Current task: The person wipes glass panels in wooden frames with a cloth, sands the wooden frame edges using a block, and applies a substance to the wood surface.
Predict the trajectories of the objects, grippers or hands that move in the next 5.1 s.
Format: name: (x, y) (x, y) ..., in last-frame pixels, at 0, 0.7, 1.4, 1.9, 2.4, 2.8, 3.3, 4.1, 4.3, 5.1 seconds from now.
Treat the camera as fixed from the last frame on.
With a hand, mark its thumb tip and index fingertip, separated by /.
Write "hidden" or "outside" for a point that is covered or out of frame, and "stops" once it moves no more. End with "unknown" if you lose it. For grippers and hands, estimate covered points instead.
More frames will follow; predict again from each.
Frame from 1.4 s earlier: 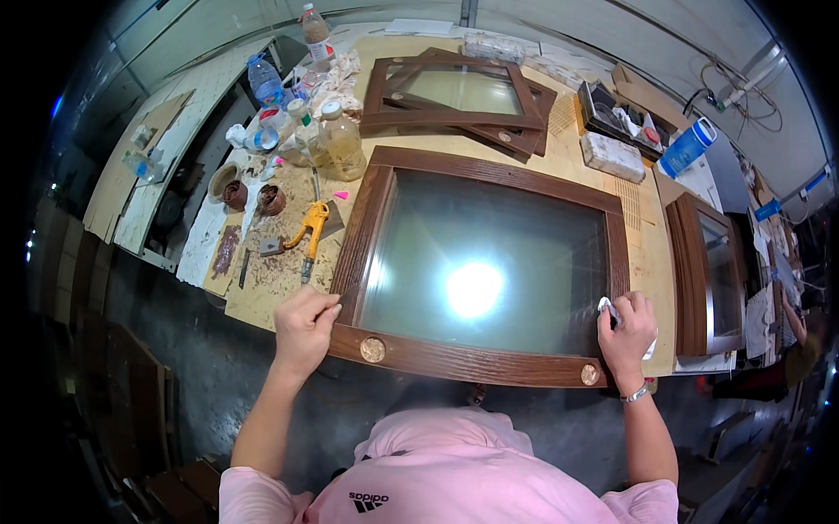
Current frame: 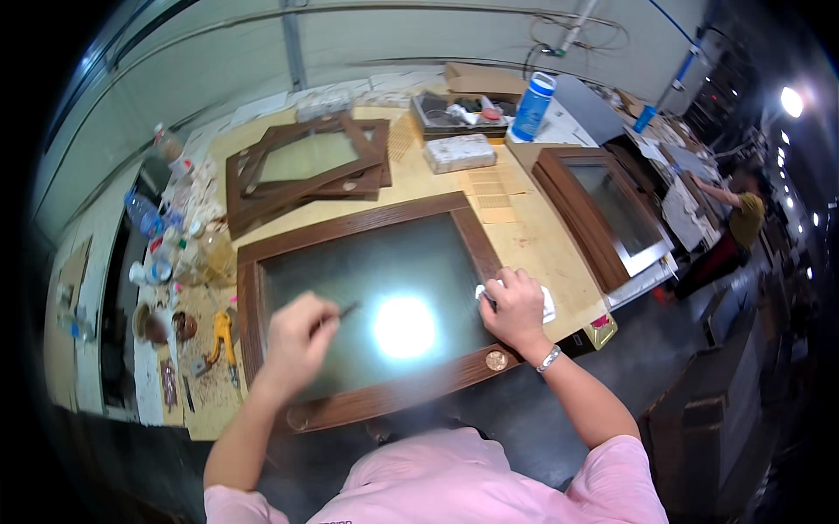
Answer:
white cloth rag: (544, 304) (528, 310) (530, 318) (507, 310) (505, 308) (504, 307) (546, 290) (552, 315) (560, 322) (520, 324)
thin metal scraper blade: (347, 309) (446, 196) (463, 238) (459, 248) (454, 245) (453, 240) hidden hidden hidden (255, 464)
left hand: (331, 321)/(334, 313) (432, 203)/(431, 202) (447, 247)/(459, 232) (441, 257)/(450, 244) (446, 259)/(449, 245) (448, 255)/(449, 245) (511, 374)/(521, 358) (451, 391)/(459, 375) (446, 402)/(454, 388) (259, 472)/(250, 461)
right hand: (486, 296)/(493, 293) (523, 307)/(515, 301) (520, 304)/(516, 304) (489, 313)/(501, 307) (489, 312)/(501, 308) (490, 312)/(499, 308) (537, 268)/(542, 271) (544, 292)/(548, 294) (553, 300)/(557, 302) (473, 369)/(465, 365)

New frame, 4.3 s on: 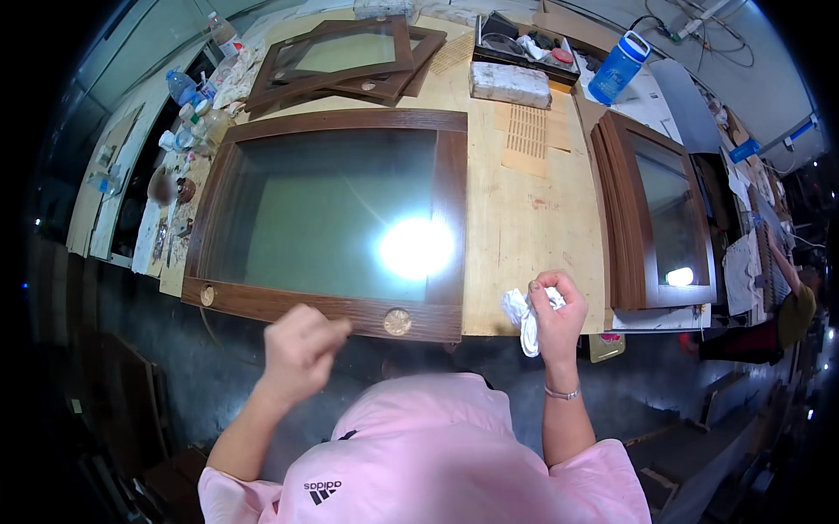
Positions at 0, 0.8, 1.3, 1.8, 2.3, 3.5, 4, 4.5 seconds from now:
white cloth rag: (526, 316) (452, 293) (431, 304) (406, 327) (402, 325) (401, 316) stops
thin metal scraper blade: hidden (171, 325) (182, 252) (178, 258) stops
grey sanding block: (181, 225) (181, 225) (181, 225) (167, 227) (202, 193) (241, 148) (200, 252) (223, 322)
left hand: (335, 338)/(345, 328) (181, 331)/(179, 319) (191, 258)/(189, 250) (178, 234)/(169, 221) (207, 203)/(204, 180) (240, 159)/(243, 145) (207, 266)/(207, 251) (236, 325)/(219, 310)
right hand: (531, 284)/(535, 290) (383, 318)/(372, 310) (386, 281)/(387, 275) (381, 289)/(373, 275) (375, 296)/(369, 282) (362, 296)/(361, 282) (357, 287)/(348, 274) (356, 287)/(345, 272)

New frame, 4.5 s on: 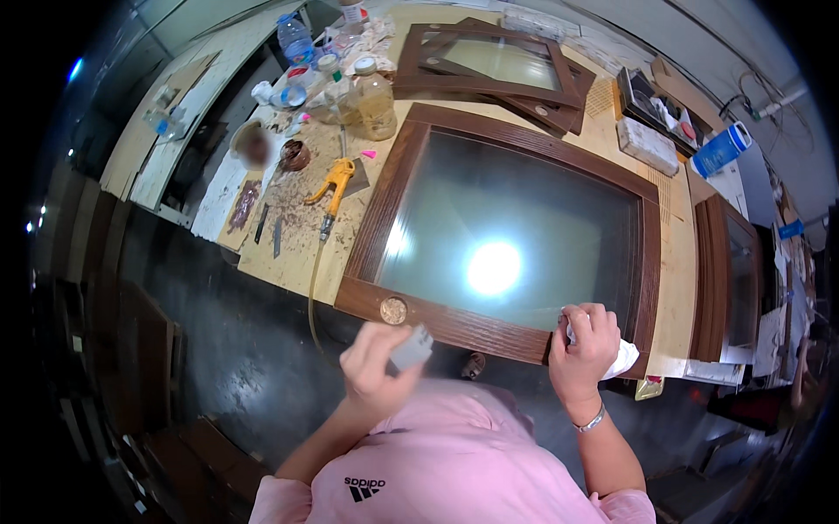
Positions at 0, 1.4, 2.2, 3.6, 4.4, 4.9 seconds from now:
white cloth rag: (621, 358) (619, 354) (619, 351) hidden (650, 431) (647, 438)
grey sanding block: (412, 348) (293, 289) (323, 326) (349, 322) (567, 377) (554, 361)
left hand: (419, 352)/(408, 335) (301, 296)/(292, 272) (335, 328)/(315, 319) (354, 324)/(344, 294) (559, 382)/(585, 363) (551, 371)/(573, 354)

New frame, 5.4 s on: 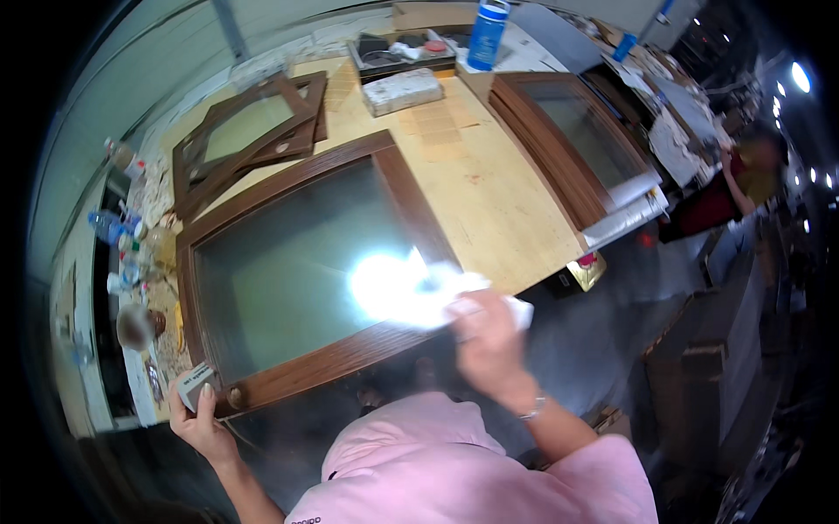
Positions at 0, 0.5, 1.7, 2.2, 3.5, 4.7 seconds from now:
white cloth rag: (472, 295) (504, 301) (500, 299) (470, 290) (401, 289) (357, 286)
grey sanding block: (198, 385) (322, 293) (378, 163) (443, 183) (123, 369) hidden
left hand: (202, 386)/(191, 370) (333, 305)/(322, 279) (392, 181)/(382, 171) (442, 202)/(432, 187) (123, 369)/(116, 365) (138, 340)/(137, 329)
right hand: (460, 324)/(446, 310) (536, 307)/(534, 296) (504, 311)/(515, 299) (449, 319)/(478, 302) (411, 302)/(411, 301) (373, 309)/(364, 301)

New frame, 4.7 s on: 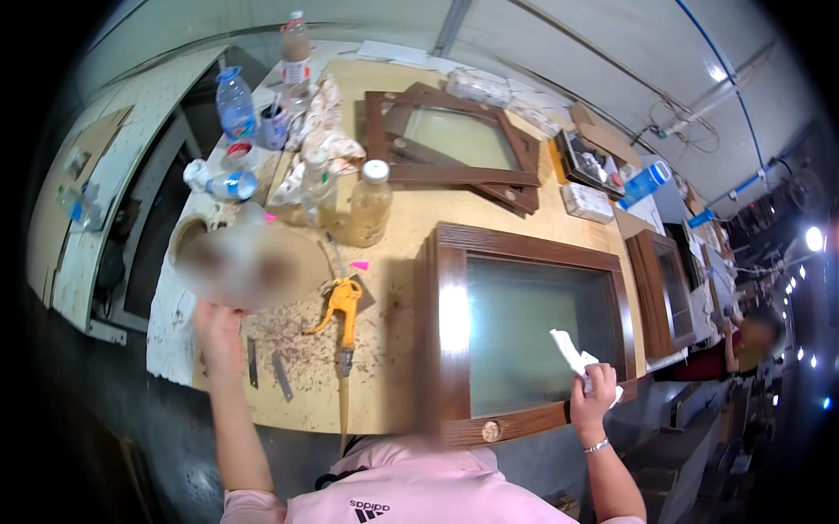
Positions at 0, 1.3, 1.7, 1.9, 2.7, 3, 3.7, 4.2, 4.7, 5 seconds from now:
white cloth rag: (577, 360) (574, 364) (564, 365) (468, 487) (436, 287) (417, 212) hidden hidden (360, 274) (433, 269)
grey sanding block: hidden (412, 308) (422, 428) (478, 425) (530, 386) (523, 382) hidden hidden (499, 366) (520, 392)
left hand: (235, 295)/(233, 276) (413, 323)/(417, 298) (421, 435)/(420, 409) (473, 447)/(479, 397) (443, 314)/(446, 280) (422, 219)/(419, 204) unknown
right hand: (581, 379)/(586, 373) (575, 382)/(579, 375) (558, 387)/(562, 383) (459, 443)/(485, 379) (520, 387)/(524, 376) (512, 389)/(512, 370) (499, 381)/(502, 373) (500, 380)/(502, 368) (500, 382)/(499, 359) (508, 391)/(512, 380)

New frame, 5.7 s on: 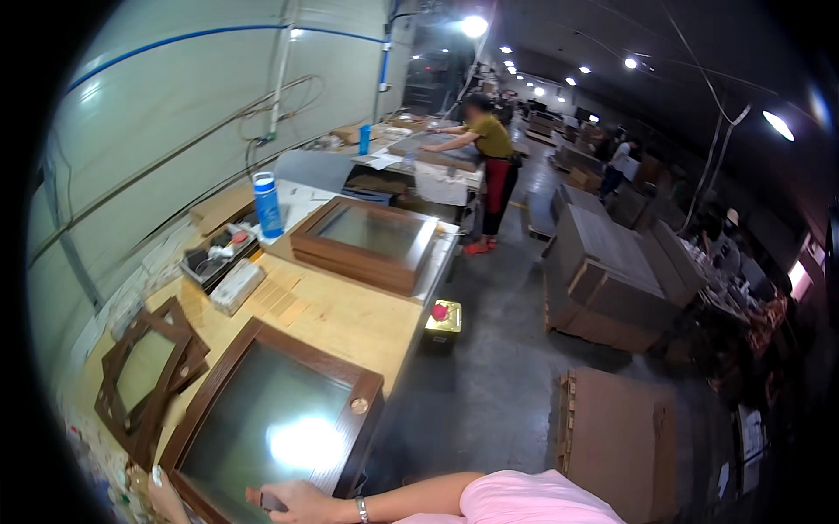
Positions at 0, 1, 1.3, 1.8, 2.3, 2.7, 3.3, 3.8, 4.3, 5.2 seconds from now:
white cloth rag: (157, 477) outside outside (230, 523) (173, 478) outside outside outside outside (264, 511)
grey sanding block: (271, 500) (277, 485) (284, 493) (286, 489) (282, 485) (285, 485) (288, 486) (284, 487) (294, 501) (293, 497)
left hand: (160, 473)/(155, 475) outside outside outside (192, 493)/(187, 480) outside outside outside outside (303, 518)/(268, 511)
right hand: (271, 511)/(268, 497) (281, 502)/(278, 493) (288, 506)/(281, 495) (286, 500)/(277, 491) (285, 499)/(288, 495) (285, 498)/(280, 488) (286, 497)/(289, 495) (285, 502)/(286, 497) (295, 511)/(284, 501) (300, 517)/(257, 491)

